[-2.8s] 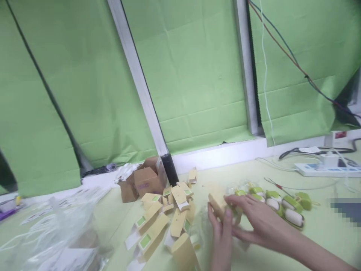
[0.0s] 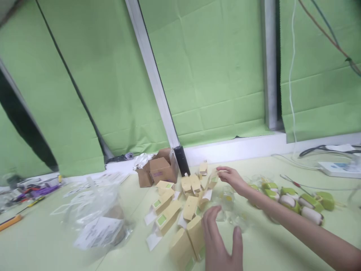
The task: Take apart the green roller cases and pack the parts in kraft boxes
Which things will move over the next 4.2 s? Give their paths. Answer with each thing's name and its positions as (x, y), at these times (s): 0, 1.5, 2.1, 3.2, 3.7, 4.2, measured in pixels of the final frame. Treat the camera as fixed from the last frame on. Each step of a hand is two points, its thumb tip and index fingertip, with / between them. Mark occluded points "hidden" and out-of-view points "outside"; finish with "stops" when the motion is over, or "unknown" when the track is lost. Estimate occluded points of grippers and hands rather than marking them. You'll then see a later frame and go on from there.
kraft box with green label: (212, 181) (245, 213) (249, 216) (217, 225) (201, 230) (201, 230)
kraft box with green label: (203, 169) (203, 169) (203, 169) (203, 168) (207, 168) (257, 205)
left hand: (230, 218)/(216, 204) (247, 212)/(248, 210) (249, 214)/(251, 210) unknown
right hand: (216, 171)/(215, 170) (263, 266)/(253, 247) (269, 242)/(264, 243) (204, 173)/(204, 169) (205, 168)/(207, 165) (261, 205)/(257, 198)

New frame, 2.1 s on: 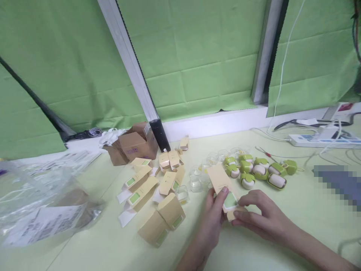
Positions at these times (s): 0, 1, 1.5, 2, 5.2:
kraft box with green label: (223, 189) (192, 202) (175, 209) stops
kraft box with green label: (183, 143) (182, 145) (186, 144) (234, 182) (195, 204)
right hand: (239, 213)/(235, 215) (183, 150)/(183, 145) (185, 144)/(186, 141) (238, 181)/(234, 172) (175, 157)/(175, 154)

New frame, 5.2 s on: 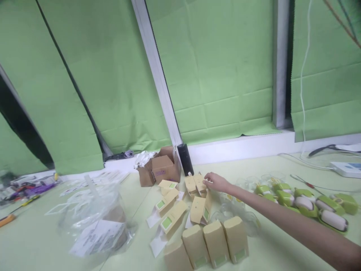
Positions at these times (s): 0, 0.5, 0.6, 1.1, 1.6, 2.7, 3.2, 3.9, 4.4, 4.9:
kraft box with green label: (200, 184) (214, 170) (235, 172) (266, 203) (271, 212) hidden hidden (214, 265) stops
kraft box with green label: (190, 185) (190, 185) (190, 185) (190, 185) (190, 185) (190, 185) (192, 172) (265, 206) (278, 215) (284, 218)
right hand: (204, 180)/(204, 177) (210, 169)/(212, 164) (230, 172)/(235, 160) outside/(286, 217) (307, 252)/(286, 237) (228, 176)/(225, 177) (195, 176)/(195, 171) (314, 266)/(285, 217) (310, 248)/(307, 245) (305, 239)/(299, 216)

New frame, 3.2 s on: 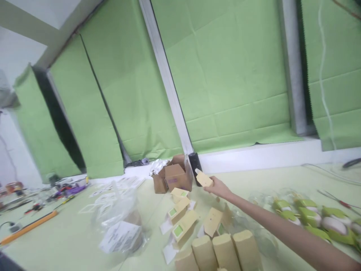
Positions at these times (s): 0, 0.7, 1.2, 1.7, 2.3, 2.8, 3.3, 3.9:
kraft box with green label: (204, 180) (283, 221) (299, 234) (305, 238) (297, 239) (296, 247) stops
kraft box with green label: (214, 221) (214, 221) (214, 221) (214, 221) (214, 221) (214, 221) (276, 191) (298, 216)
right hand: (206, 185)/(207, 180) outside/(306, 236) outside (331, 265)/(323, 236) (312, 262)/(296, 224) (229, 202)/(225, 197) (298, 184)/(300, 187) (328, 208)/(314, 199)

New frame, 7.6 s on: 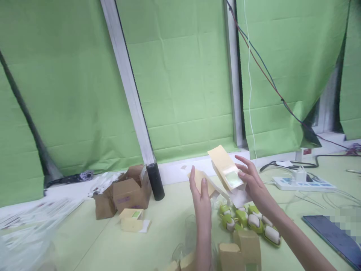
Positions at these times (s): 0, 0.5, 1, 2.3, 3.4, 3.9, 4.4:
kraft box with green label: (226, 169) (208, 178) (205, 177) (234, 190) (281, 253) (282, 259) (282, 259)
kraft box with green label: (204, 183) (212, 197) (213, 197) (220, 171) (213, 181) (232, 185) (239, 189)
left hand: (204, 177)/(193, 168) (204, 178)/(206, 174) (202, 179)/(208, 179) (231, 187)/(228, 178) (213, 181)/(211, 178) (232, 184)/(229, 179) (235, 187)/(236, 184)
right hand: (240, 168)/(234, 159) (228, 186)/(218, 175) (225, 211)/(211, 202) (234, 203)/(236, 175) outside/(285, 236) (270, 221)/(238, 217) (255, 221)/(241, 210)

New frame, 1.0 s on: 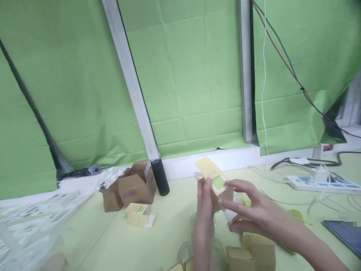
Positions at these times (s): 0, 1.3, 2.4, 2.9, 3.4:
kraft box with green label: (212, 176) (247, 192) (295, 258) outside outside
kraft box with green label: (221, 198) (230, 170) (221, 180) (243, 186) (251, 190)
left hand: (209, 179)/(216, 178) (244, 190)/(240, 179) (221, 181)/(218, 176) (245, 186)/(240, 179) (248, 189)/(248, 185)
right hand: (235, 215)/(219, 205) (248, 208)/(249, 175) outside/(302, 242) (290, 230)/(252, 223) (272, 229)/(256, 216)

